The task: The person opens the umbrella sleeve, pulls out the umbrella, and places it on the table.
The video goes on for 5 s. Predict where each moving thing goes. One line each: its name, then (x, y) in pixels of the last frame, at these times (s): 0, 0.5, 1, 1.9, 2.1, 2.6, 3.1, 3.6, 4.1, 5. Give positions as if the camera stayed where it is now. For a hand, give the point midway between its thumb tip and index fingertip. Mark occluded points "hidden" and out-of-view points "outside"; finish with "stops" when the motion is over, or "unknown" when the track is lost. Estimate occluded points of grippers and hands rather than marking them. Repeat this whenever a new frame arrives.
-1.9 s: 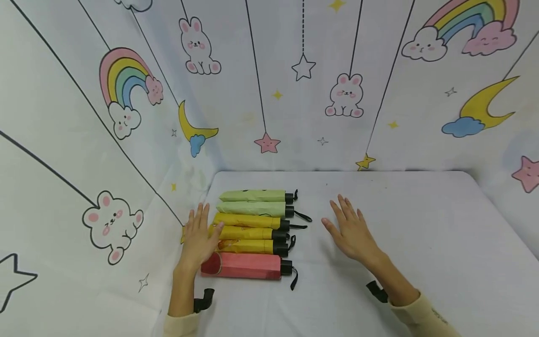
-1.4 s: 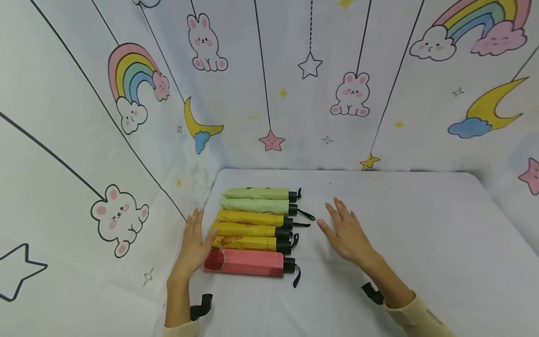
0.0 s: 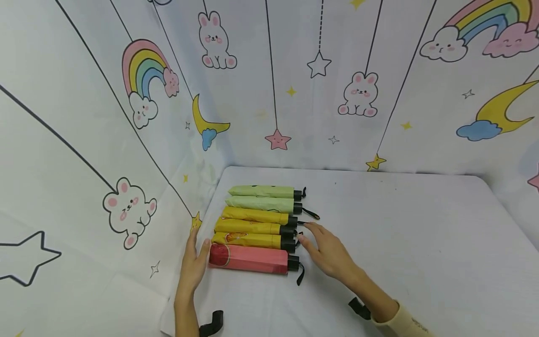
left hand: (202, 235) (203, 239) (207, 243) (204, 248) stops
right hand: (303, 231) (299, 242) (296, 256) (294, 265) (294, 264) (293, 261) (292, 263) (293, 262) (296, 262) (307, 260)

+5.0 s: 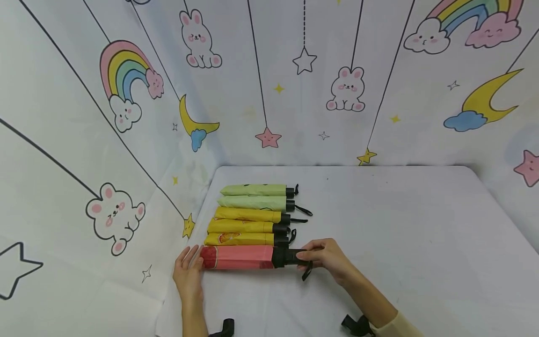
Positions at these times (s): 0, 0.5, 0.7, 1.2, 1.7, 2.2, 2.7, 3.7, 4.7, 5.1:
pink and black folded umbrella: (287, 256) (289, 257) (290, 257) (295, 258) (299, 258) (303, 257) (307, 256) (322, 258) (337, 278) (330, 289)
right hand: (299, 257) (305, 257) (308, 257) (315, 258) (324, 259) (334, 259) (345, 257) (373, 261) (391, 280) (382, 288)

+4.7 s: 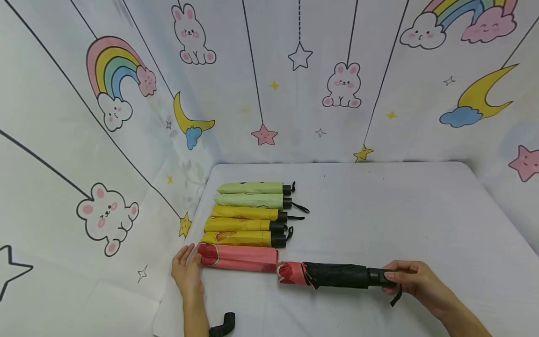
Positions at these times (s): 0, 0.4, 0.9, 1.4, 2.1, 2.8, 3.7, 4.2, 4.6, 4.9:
pink and black folded umbrella: (334, 275) (327, 286) stops
left hand: (191, 250) (192, 250) (193, 251) (192, 250) (192, 244) (191, 242) (196, 240) stops
right hand: (387, 277) (378, 284) (374, 288) (373, 291) (347, 263) (322, 246) (291, 242) (285, 241) stops

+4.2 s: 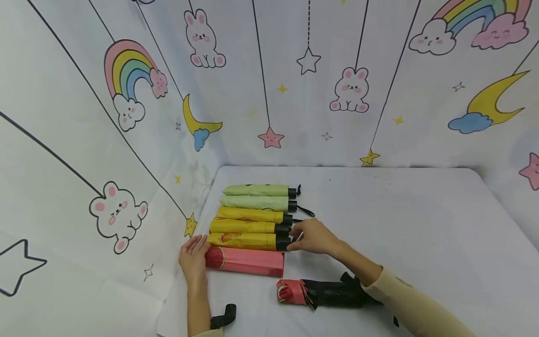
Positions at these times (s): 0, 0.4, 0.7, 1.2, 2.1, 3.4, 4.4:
right hand: (290, 244) (287, 245) (287, 245) (288, 243) (284, 242) (280, 236) (290, 233)

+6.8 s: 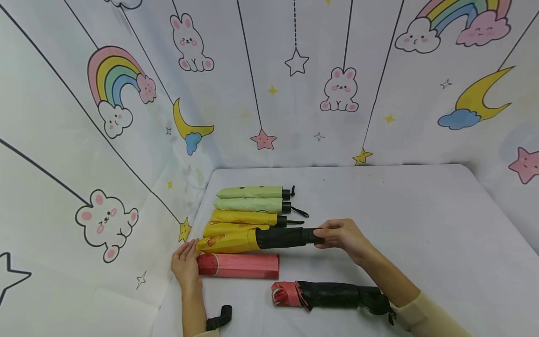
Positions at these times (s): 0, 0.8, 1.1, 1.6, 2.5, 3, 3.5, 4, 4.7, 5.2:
yellow and black folded umbrella: (286, 238) (293, 237) (295, 238) (301, 238) (315, 244) (319, 253) (323, 259) (324, 263) (325, 264) (326, 268)
right hand: (316, 235) (334, 236) (338, 236) (347, 237) (364, 244) (367, 252) (371, 258) (369, 264) (368, 260) (368, 253)

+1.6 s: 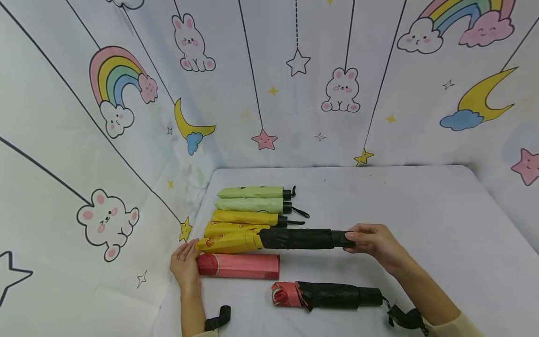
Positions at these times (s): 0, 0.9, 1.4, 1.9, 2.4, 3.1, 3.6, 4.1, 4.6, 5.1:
yellow and black folded umbrella: (302, 239) (315, 245) (319, 254) (324, 260) (324, 264) (326, 265) stops
left hand: (191, 246) (193, 245) (193, 245) (194, 245) (193, 245) (194, 245) (194, 245) (192, 242) (191, 239) (190, 233)
right hand: (348, 238) (365, 245) (368, 253) (371, 259) (370, 265) (368, 261) (368, 254) (357, 240) (345, 235) (336, 231)

